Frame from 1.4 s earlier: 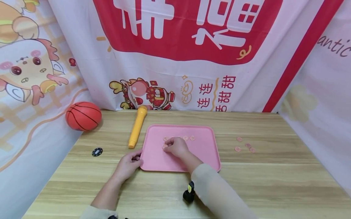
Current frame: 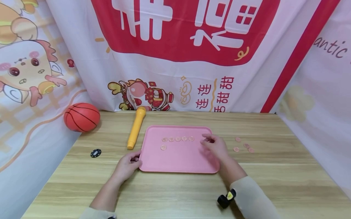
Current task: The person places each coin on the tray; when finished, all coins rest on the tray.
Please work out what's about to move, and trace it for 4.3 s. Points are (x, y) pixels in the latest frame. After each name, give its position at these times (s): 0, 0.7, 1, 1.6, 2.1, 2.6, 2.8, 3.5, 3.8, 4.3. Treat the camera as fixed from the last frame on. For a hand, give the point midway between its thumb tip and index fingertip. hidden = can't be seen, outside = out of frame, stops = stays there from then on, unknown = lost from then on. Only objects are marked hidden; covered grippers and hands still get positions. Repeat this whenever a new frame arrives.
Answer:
small gold coin: (251, 150) hidden hidden (250, 150) (251, 149) (237, 142) (227, 141) (194, 141) (182, 143) (173, 146)
right hand: (199, 138) (238, 140) (246, 144) (247, 149) (247, 149) (232, 140) (223, 140) (192, 142) (179, 143) (169, 146)

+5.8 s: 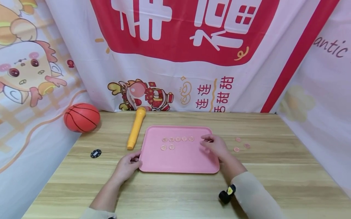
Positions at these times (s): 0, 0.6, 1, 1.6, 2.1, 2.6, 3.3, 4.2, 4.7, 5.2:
small gold coin: (247, 146) (247, 146) (247, 146) (246, 146) (244, 142) (222, 138) (190, 142) (179, 146) stops
right hand: (199, 140) (232, 138) (241, 142) (244, 145) (239, 140) (217, 137) (186, 142) (176, 146) (176, 145) (189, 141)

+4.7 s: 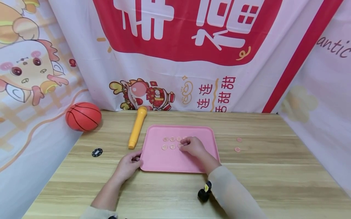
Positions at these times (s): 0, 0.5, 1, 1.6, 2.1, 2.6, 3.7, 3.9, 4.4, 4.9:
small gold coin: (237, 149) (237, 149) hidden hidden (237, 150) (238, 149) (203, 141) (196, 142) (188, 144) (188, 146)
right hand: (177, 145) (191, 141) (214, 140) (232, 144) (233, 148) (234, 149) (200, 142) (193, 142) (185, 145) (185, 146)

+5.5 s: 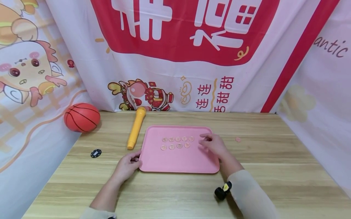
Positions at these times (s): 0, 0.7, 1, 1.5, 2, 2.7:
small gold coin: (239, 139) (238, 140) (238, 140) (237, 140) (238, 139) (215, 136)
right hand: (197, 138) (227, 134) (234, 137) (235, 139) (235, 138) (212, 135)

